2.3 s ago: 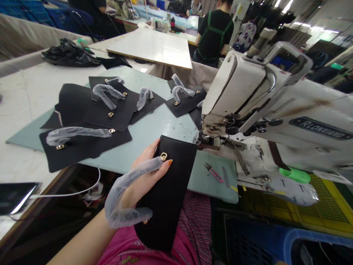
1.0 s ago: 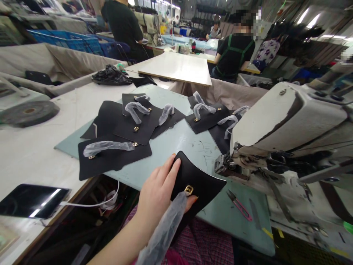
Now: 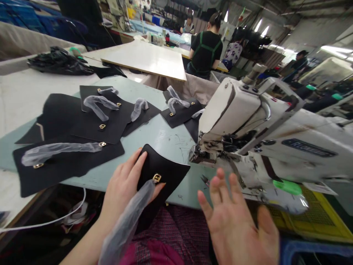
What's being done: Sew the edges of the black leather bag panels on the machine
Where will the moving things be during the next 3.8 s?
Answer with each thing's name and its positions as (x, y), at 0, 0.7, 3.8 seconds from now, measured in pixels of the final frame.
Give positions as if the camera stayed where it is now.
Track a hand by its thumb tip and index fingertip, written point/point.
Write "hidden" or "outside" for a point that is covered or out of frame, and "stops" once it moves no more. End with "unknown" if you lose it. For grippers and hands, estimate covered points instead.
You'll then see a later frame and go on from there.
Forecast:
black leather panel with wrapped handle: (156, 184) (156, 208) hidden
black leather panel with wrapped handle: (102, 119) (102, 119) (156, 189)
left hand: (159, 180)/(147, 151) (155, 176)/(148, 158) (118, 208)/(132, 191)
right hand: (264, 201)/(235, 178) (185, 192)/(181, 185) (196, 202)/(180, 207)

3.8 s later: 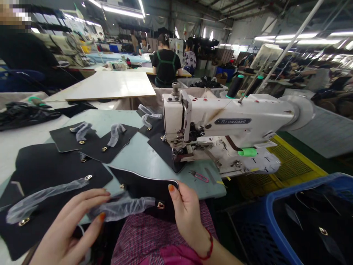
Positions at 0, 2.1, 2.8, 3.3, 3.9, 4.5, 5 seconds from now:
black leather panel with wrapped handle: (146, 195) hidden (143, 203) (154, 207) (158, 209) (156, 219) (152, 220)
plain black lining piece: hidden (187, 213) (147, 241) (151, 237) (161, 233) (157, 237) (149, 236)
right hand: (170, 186)/(162, 196) (199, 171)/(194, 178) (165, 204)/(158, 202) (168, 210)/(160, 207) (170, 210)/(163, 206) (172, 218)/(165, 219) (164, 213)/(155, 214)

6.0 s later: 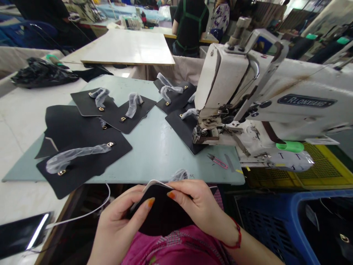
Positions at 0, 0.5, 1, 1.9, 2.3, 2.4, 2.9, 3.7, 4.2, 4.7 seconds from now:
black leather panel with wrapped handle: (164, 199) (162, 200) (161, 198) (164, 198) (164, 195) (164, 194) (141, 169) (171, 134) (182, 135) (176, 132)
plain black lining piece: (164, 212) (162, 213) (164, 211) (167, 210) (166, 205) (165, 204) hidden hidden hidden hidden
left hand: (148, 203)/(150, 201) (150, 203)/(151, 203) (156, 203)/(158, 206) (159, 202)/(164, 203) (156, 200)/(160, 199) (150, 197)/(154, 195) (162, 205)/(171, 199) (181, 154)/(179, 156) (184, 143)/(187, 144) (179, 142)/(181, 142)
right hand: (168, 195)/(157, 186) (167, 193)/(154, 191) (163, 192)/(152, 193) (163, 190)/(154, 195) (167, 187)/(162, 197) (169, 187)/(168, 198) (191, 176)/(174, 174) (190, 162)/(185, 168) (192, 152)/(192, 162) (189, 151)/(186, 144)

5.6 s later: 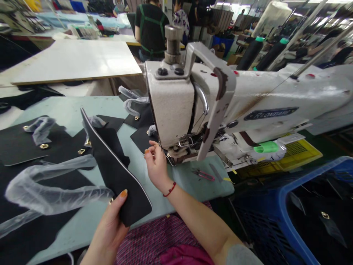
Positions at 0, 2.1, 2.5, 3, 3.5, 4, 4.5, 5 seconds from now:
black leather panel with wrapped handle: (116, 173) (115, 182) (120, 181) (141, 157) (153, 154) (157, 160) (157, 160) (153, 151)
black leather panel with wrapped handle: (143, 138) (142, 109) (142, 136) stops
left hand: (131, 192)/(130, 181) (124, 191)/(125, 186) (130, 195)/(130, 185) (151, 175)/(153, 173) (160, 153)/(161, 153) (162, 149)/(160, 146) (161, 151)/(162, 150) (162, 158)/(161, 157)
right hand: (148, 152)/(146, 150) (164, 130)/(161, 127) (157, 158)/(154, 158) (172, 182)/(167, 195) (173, 164)/(173, 179) (174, 159)/(173, 174) (173, 160)/(172, 175) (169, 162)/(166, 178)

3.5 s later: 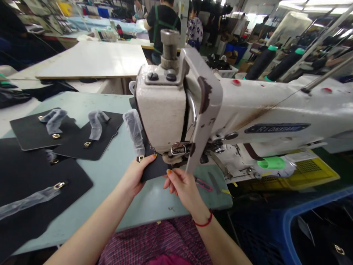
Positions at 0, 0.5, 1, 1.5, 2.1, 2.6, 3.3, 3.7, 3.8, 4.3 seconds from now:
black leather panel with wrapped handle: (150, 156) (153, 163) (153, 163) (151, 154) (149, 156) (147, 154) (143, 150) (140, 153) (137, 155) (131, 179)
left hand: (157, 156)/(159, 156) (159, 152)/(158, 149) (158, 154)/(160, 153) (158, 161)/(158, 160) (158, 160)/(158, 160) (157, 159)/(157, 157) (156, 162)/(154, 166) (158, 167)/(156, 170) (159, 168)/(158, 171) (169, 177)/(167, 172)
right hand: (168, 169)/(166, 185) (170, 164)/(167, 180) (169, 165)/(167, 180) (165, 167)/(160, 182) (165, 165)/(158, 180) (164, 162)/(156, 176) (164, 161)/(158, 177) (166, 162)/(163, 181) (166, 163)/(166, 182) (173, 162)/(178, 181)

